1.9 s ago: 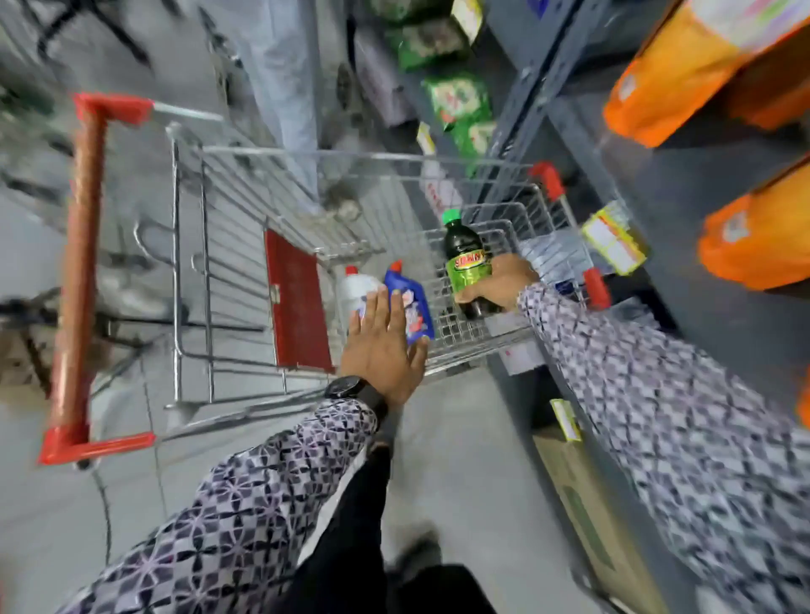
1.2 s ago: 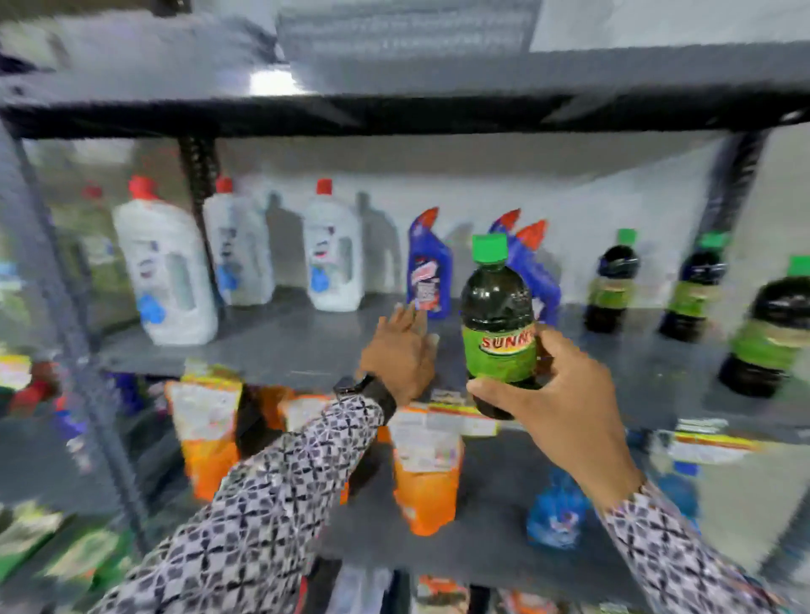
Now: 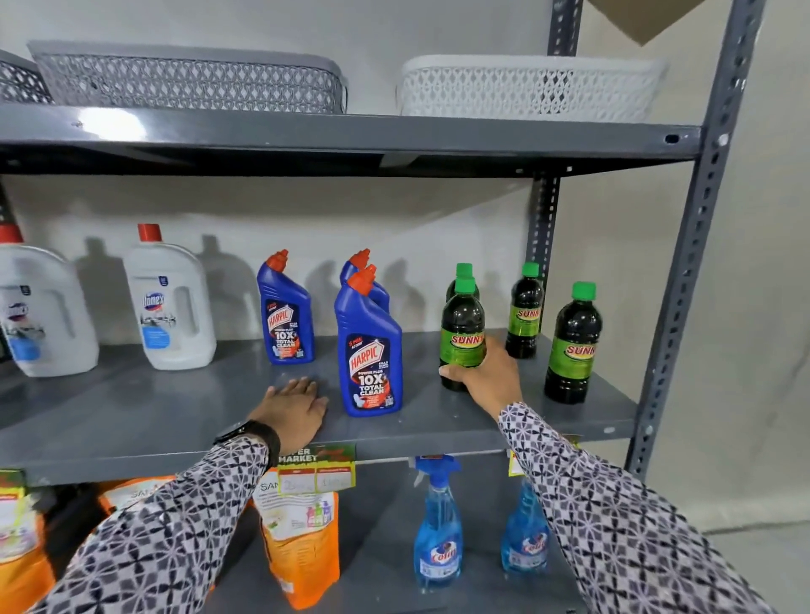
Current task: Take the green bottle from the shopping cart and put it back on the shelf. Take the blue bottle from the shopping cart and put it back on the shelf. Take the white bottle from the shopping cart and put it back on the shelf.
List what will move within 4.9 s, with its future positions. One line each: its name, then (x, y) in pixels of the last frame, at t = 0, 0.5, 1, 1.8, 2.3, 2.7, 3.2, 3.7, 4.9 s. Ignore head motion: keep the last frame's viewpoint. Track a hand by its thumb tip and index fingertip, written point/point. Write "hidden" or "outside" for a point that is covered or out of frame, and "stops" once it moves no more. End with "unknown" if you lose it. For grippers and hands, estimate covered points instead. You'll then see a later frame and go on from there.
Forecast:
blue Harpic bottle: outside outside outside outside outside (216, 573) (294, 438) (264, 345) hidden
left hand: (313, 404)/(311, 387) (170, 549)/(163, 498) outside outside outside outside/(158, 594) (250, 482)/(250, 428) (238, 370)/(241, 342) outside
right hand: (438, 373)/(466, 351) (290, 511)/(287, 467) outside outside outside outside/(236, 587) (320, 492)/(321, 441) (274, 373)/(285, 356) outside

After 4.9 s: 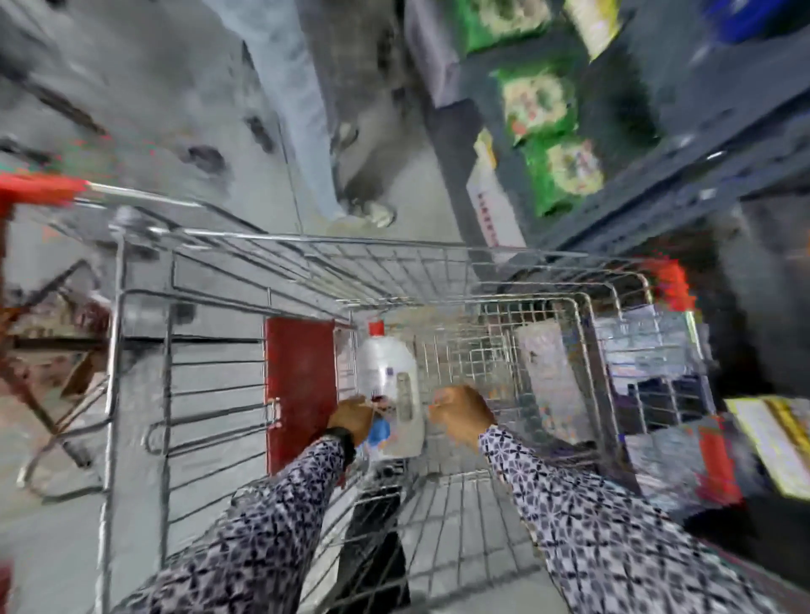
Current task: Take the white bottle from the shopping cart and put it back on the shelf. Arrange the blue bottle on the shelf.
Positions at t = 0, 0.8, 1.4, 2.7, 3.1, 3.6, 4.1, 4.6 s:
white Domex bottle: (389, 392) (429, 405) hidden hidden hidden hidden hidden hidden
left hand: (369, 410)/(368, 408) (406, 413)/(415, 419) unknown
right hand: (436, 418)/(432, 424) (443, 436)/(457, 429) unknown

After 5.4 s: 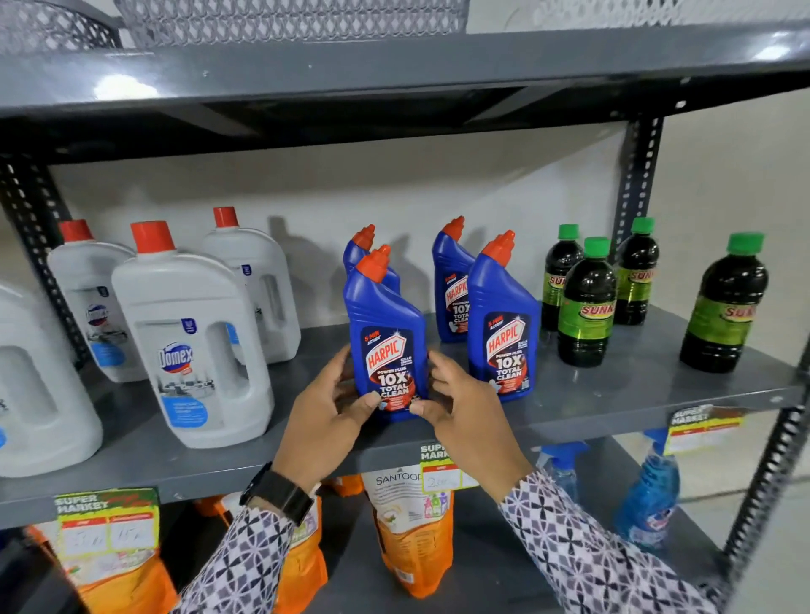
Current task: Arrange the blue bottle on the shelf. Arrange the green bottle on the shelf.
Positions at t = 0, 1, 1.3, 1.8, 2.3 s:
dark green Sunny bottle: (587, 306) (587, 306) (583, 302) (602, 318) (605, 321)
left hand: (377, 397)/(363, 347) (479, 380)/(455, 343) (631, 359)/(615, 311) (633, 350)/(611, 317) (638, 364)/(621, 326)
right hand: (413, 402)/(422, 347) (563, 372)/(568, 323) (600, 353)/(606, 299) (639, 374)/(636, 329) (649, 381)/(641, 327)

